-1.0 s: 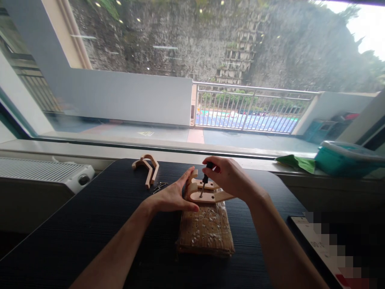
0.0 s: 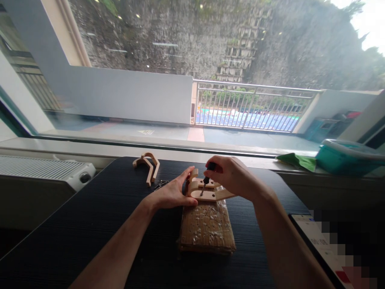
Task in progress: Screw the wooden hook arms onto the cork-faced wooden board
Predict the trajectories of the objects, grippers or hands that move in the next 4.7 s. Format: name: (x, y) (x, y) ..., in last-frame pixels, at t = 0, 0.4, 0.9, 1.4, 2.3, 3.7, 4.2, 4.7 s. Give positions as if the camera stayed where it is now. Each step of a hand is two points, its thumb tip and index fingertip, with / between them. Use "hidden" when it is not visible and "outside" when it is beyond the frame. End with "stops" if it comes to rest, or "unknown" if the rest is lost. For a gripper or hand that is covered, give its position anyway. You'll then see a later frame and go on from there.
left hand: (196, 204)/(193, 166) (191, 199)/(190, 168) (195, 203)/(198, 194) (194, 203)/(199, 193) (196, 203)/(198, 192) stops
right hand: (206, 172)/(206, 170) (208, 168)/(202, 167) (208, 171)/(202, 164) (199, 174)/(198, 170) (201, 177)/(210, 177) (201, 163)/(210, 169) (206, 172)/(209, 174) (210, 184)/(207, 182)

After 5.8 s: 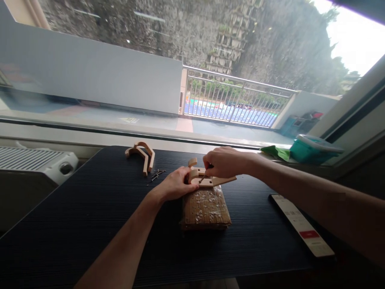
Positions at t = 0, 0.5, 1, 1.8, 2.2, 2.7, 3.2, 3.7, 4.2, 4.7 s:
small black-handled screwdriver: (206, 172) (204, 173) (203, 175) (230, 167) (239, 173) (241, 174) (243, 178) (246, 174) (246, 175) (251, 173)
curved wooden hook arm: (145, 156) (145, 156) (145, 156) (145, 156) (145, 156) (145, 156) (145, 156) (142, 160) (97, 159) (127, 146)
left hand: (197, 186)/(197, 177) (197, 186)/(196, 178) (197, 186)/(196, 180) (198, 190)/(200, 178) (202, 191)/(201, 179) (200, 189)/(201, 180) (165, 163)/(163, 163) (141, 174)/(142, 172) (75, 161)/(80, 162) (86, 151)/(91, 149)
right hand: (207, 172)/(209, 172) (208, 171)/(206, 174) (205, 173)/(206, 171) (229, 170)/(235, 177) (232, 173)/(231, 180) (233, 173)/(230, 177) (249, 173)/(236, 176) (250, 177)/(237, 177) (250, 178)/(237, 177) (249, 178)/(242, 175)

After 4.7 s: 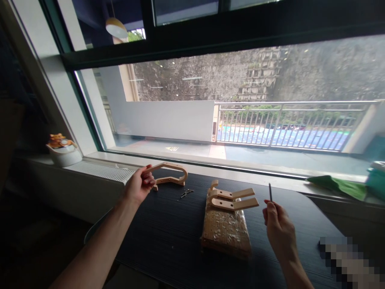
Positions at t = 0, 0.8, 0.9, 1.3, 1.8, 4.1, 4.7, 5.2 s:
small black-handled screwdriver: (271, 200) (249, 215) (254, 215) (266, 212) (265, 215) hidden hidden (260, 216)
curved wooden hook arm: (168, 166) (238, 199) (251, 201) (237, 211) (229, 216) hidden hidden (227, 210)
left hand: (150, 168)/(152, 167) (232, 195)/(224, 178) (241, 207)/(229, 180) (222, 213)/(225, 202) (215, 211)/(216, 200) unknown
right hand: (267, 203)/(263, 202) (242, 218)/(237, 209) (243, 217)/(239, 212) (251, 213)/(248, 200) (255, 212)/(251, 210) unknown

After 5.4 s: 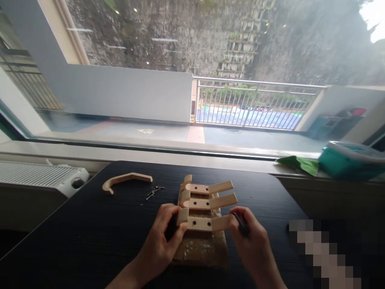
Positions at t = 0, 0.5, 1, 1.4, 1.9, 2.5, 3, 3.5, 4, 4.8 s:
small black-handled screwdriver: (241, 224) (242, 226) (242, 227) (240, 228) (261, 235) (248, 229) (275, 238) (274, 243) outside (222, 232)
curved wooden hook arm: (202, 223) (199, 234) (198, 236) (198, 237) (200, 238) (199, 236) (201, 236) (201, 236) (201, 236) (197, 238)
left hand: (182, 226)/(184, 213) (182, 231)/(183, 218) (181, 234)/(183, 220) (181, 233)/(183, 219) (179, 238)/(178, 219) (182, 233)/(182, 219) (153, 217)/(155, 208) (146, 202)/(146, 207) outside/(191, 255) (164, 235)/(166, 216)
right hand: (231, 218)/(230, 216) (233, 221)/(231, 219) (234, 223)/(231, 221) (232, 223)/(228, 219) (248, 229)/(245, 214) (237, 226)/(232, 212) (259, 230)/(253, 215) (260, 236)/(254, 226) outside/(214, 284) (221, 233)/(214, 229)

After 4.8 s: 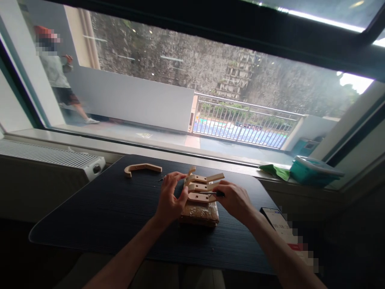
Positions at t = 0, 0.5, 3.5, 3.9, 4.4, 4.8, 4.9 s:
small black-handled screwdriver: (217, 193) (210, 195) (211, 194) (228, 186) (223, 187) stops
curved wooden hook arm: (201, 198) (201, 196) (202, 189) (204, 185) (206, 188) stops
left hand: (185, 188)/(186, 178) (191, 221)/(195, 220) (205, 205)/(209, 199) (212, 206)/(214, 193) (217, 212)/(215, 192) stops
right hand: (216, 193)/(212, 193) (213, 195)/(208, 196) (213, 191)/(212, 191) (231, 189)/(224, 186) (231, 188)/(226, 192) stops

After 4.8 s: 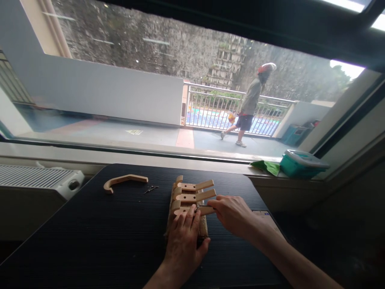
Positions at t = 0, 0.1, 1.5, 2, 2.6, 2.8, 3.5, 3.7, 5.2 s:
small black-handled screwdriver: (209, 206) (209, 206) (198, 205) (196, 205) (196, 204) (200, 202) (198, 206) (205, 191) (213, 199)
left hand: (206, 235)/(202, 211) (206, 235)/(202, 211) (205, 235)/(201, 210) (205, 235)/(200, 210) (205, 235)/(200, 210) (203, 235)/(201, 212) (200, 237)/(201, 215) (199, 238)/(201, 216) (174, 209)/(174, 199)
right hand: (217, 208)/(212, 211) (218, 209)/(211, 211) (205, 204)/(201, 204) (197, 205)/(195, 201) (199, 207)/(196, 203) (207, 201)/(207, 201) (196, 207)/(200, 209) (203, 196)/(205, 200) (208, 203)/(209, 208)

